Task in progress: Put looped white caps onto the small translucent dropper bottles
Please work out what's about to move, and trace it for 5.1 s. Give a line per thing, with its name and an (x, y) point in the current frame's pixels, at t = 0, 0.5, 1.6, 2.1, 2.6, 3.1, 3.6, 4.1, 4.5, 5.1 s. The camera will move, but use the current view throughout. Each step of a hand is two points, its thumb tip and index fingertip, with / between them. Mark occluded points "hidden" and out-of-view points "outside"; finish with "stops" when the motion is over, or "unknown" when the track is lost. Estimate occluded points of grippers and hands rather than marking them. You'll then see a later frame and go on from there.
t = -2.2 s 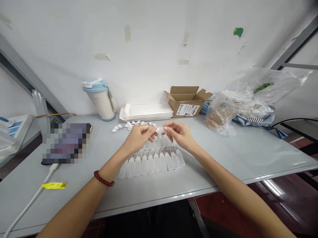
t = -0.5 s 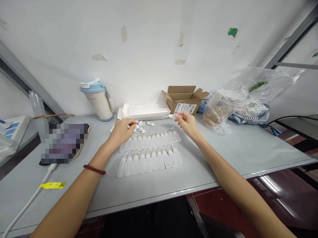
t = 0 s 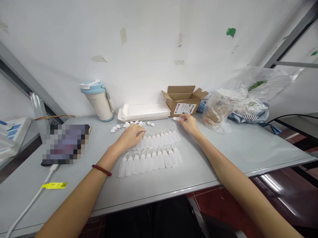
small translucent dropper bottle: (176, 136) (176, 136) (176, 136) (178, 136) (170, 123) (164, 131) stops
white looped cap: hidden (145, 132) (145, 125) (148, 125) (152, 125) (153, 128) stops
left hand: (143, 132)/(148, 134) (145, 133)/(148, 134) (148, 123)/(144, 124) (150, 124)/(146, 124) (155, 126)/(154, 126) (157, 127)/(157, 128) (157, 129)/(155, 134) (158, 130)/(157, 129) (159, 130)/(158, 131) (159, 130)/(159, 130)
right hand: (179, 120)/(179, 118) (180, 121)/(179, 117) (178, 133)/(183, 136) (178, 135)/(184, 139) (168, 126)/(172, 124) (160, 132)/(162, 129) (160, 134)/(160, 131) stops

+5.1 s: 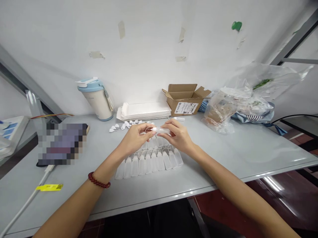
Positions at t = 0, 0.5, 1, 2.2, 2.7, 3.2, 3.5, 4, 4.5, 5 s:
small translucent dropper bottle: (163, 131) (163, 133) (162, 131) (160, 131) (160, 131) (176, 119) (180, 122) (184, 121) (181, 120) (181, 120)
white looped cap: (155, 130) (156, 132) (155, 131) (154, 131) (155, 131) (170, 119) (176, 123) (179, 121) (176, 120) (176, 120)
white looped cap: hidden hidden (111, 130) (111, 130) (111, 130) (111, 130) (112, 129) (116, 131) (126, 127) (140, 127)
left hand: (159, 131)/(158, 131) (157, 131)/(156, 138) (156, 128)/(156, 137) (159, 134)/(157, 136) (158, 130)/(153, 139) (118, 124)/(118, 124) (112, 132)/(112, 129) (116, 132)/(118, 131) (126, 129)/(127, 128) (142, 128)/(144, 125)
right hand: (159, 134)/(159, 129) (159, 135)/(159, 130) (161, 132)/(159, 128) (161, 129)/(159, 135) (161, 129)/(159, 134) (177, 119)/(175, 121) (183, 123)/(180, 123) (184, 123)/(182, 120) (186, 121)/(183, 116) (179, 127)/(177, 129)

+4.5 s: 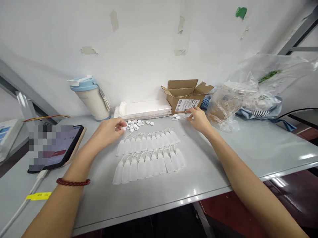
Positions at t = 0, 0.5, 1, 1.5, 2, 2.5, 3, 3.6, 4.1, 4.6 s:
small translucent dropper bottle: (174, 137) (174, 137) (175, 136) (158, 131) (158, 133) (161, 132) (160, 131) (160, 132) (162, 133) (164, 133)
white looped cap: (124, 128) (139, 127) (144, 129) (147, 127) (149, 130) (152, 132) (153, 129) (153, 130) (154, 133) (154, 134)
left hand: (124, 130)/(126, 128) (141, 128)/(143, 125) (147, 132)/(148, 129) (150, 128)/(149, 125) (154, 131)/(147, 130) (155, 132)/(148, 132) (153, 128)/(152, 131) (156, 133)/(154, 133) (158, 136)/(158, 136) (160, 135)/(157, 139)
right hand: (187, 118)/(185, 113) (181, 126)/(178, 128) (176, 135)/(183, 136) (158, 133)/(157, 136) (160, 133)/(157, 137) (160, 131)/(159, 132) (161, 128)/(159, 131) (161, 125)/(163, 133) (163, 122)/(164, 132) (164, 122)/(163, 132)

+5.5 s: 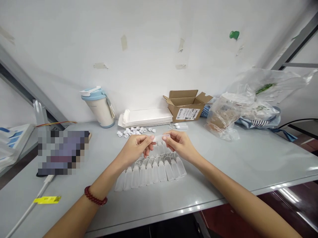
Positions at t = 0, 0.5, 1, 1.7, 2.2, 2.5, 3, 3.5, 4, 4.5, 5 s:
small translucent dropper bottle: (160, 139) (161, 140) (161, 142) (162, 140) (162, 142) (162, 141) (181, 128) (186, 131) (186, 130) (183, 128) (183, 128)
white looped cap: (155, 139) (156, 141) (155, 142) (154, 141) (157, 142) (156, 141) (176, 128) (181, 132) (180, 129) (178, 128) (177, 129)
white looped cap: hidden hidden hidden hidden hidden hidden hidden (122, 135) (122, 136) (126, 138) (129, 133)
left hand: (155, 135)/(153, 149) (157, 137)/(158, 150) (158, 145)/(158, 148) (159, 139)/(156, 151) (160, 142)/(155, 152) (157, 140)/(154, 149) (115, 134)/(119, 130) (121, 136)/(124, 133) (123, 138)/(124, 135) (127, 138)/(123, 141) (131, 132)/(128, 134)
right hand: (162, 137)/(162, 141) (164, 134)/(168, 143) (163, 133)/(173, 145) (161, 141)/(161, 142) (162, 140)/(159, 143) (162, 137)/(161, 142) (180, 126)/(181, 129) (182, 131)/(185, 132) (183, 130)/(184, 131) (182, 129)/(181, 126) (174, 135)/(174, 134)

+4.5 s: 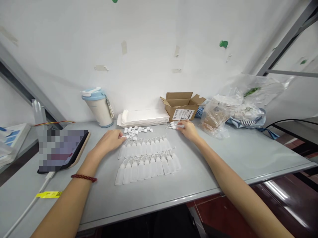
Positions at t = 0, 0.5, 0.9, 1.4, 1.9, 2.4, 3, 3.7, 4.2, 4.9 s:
small translucent dropper bottle: (167, 143) (167, 143) (168, 143) (168, 140) (167, 138) (171, 133) (170, 132) (159, 139) (160, 142) (158, 139)
white looped cap: (124, 136) (127, 131) (143, 134) (151, 138) (149, 136) (148, 137) (149, 136) (152, 136) stops
left hand: (125, 137)/(122, 140) (130, 131)/(127, 132) (145, 135)/(144, 135) (154, 138)/(152, 139) (153, 136)/(151, 138) (152, 134)/(150, 138) (150, 134)/(152, 133) (155, 136)/(153, 140) (159, 141)/(156, 142) (156, 137)/(154, 136)
right hand: (178, 128)/(177, 126) (170, 134)/(171, 133) (168, 142)/(173, 144) (165, 135)/(170, 138) (163, 139)/(169, 138) (168, 132)/(167, 134) (167, 132)/(166, 134) (156, 142)/(156, 137) (156, 147)/(154, 140) (156, 142)/(153, 137)

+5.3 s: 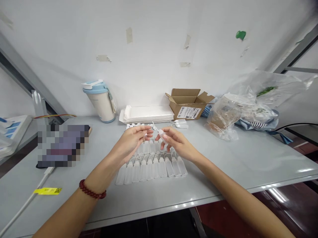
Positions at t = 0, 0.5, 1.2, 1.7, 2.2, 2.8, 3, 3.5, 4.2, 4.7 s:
small translucent dropper bottle: (163, 136) (161, 143) (163, 143) (162, 139) (162, 139) (163, 141) (163, 138) (164, 137) (165, 141) (164, 141)
white looped cap: (151, 131) (155, 135) (156, 135) (157, 137) (157, 137) (157, 138) (157, 136) (159, 133) (158, 136) (157, 137)
left hand: (149, 131)/(152, 129) (159, 133)/(156, 123) (157, 136)/(155, 123) (157, 132)/(157, 138) (158, 133)/(156, 143) (157, 138)/(161, 138) (159, 136)/(160, 138) (158, 134)/(157, 139) (160, 136)/(163, 138) (160, 136)/(160, 143)
right hand: (163, 134)/(159, 134) (161, 138)/(158, 144) (163, 138)/(158, 142) (162, 139)/(156, 136) (162, 140)/(158, 137) (163, 137)/(161, 136) (164, 135)/(162, 135) (165, 134)/(156, 130) (165, 135)/(160, 133) (164, 136)/(162, 134)

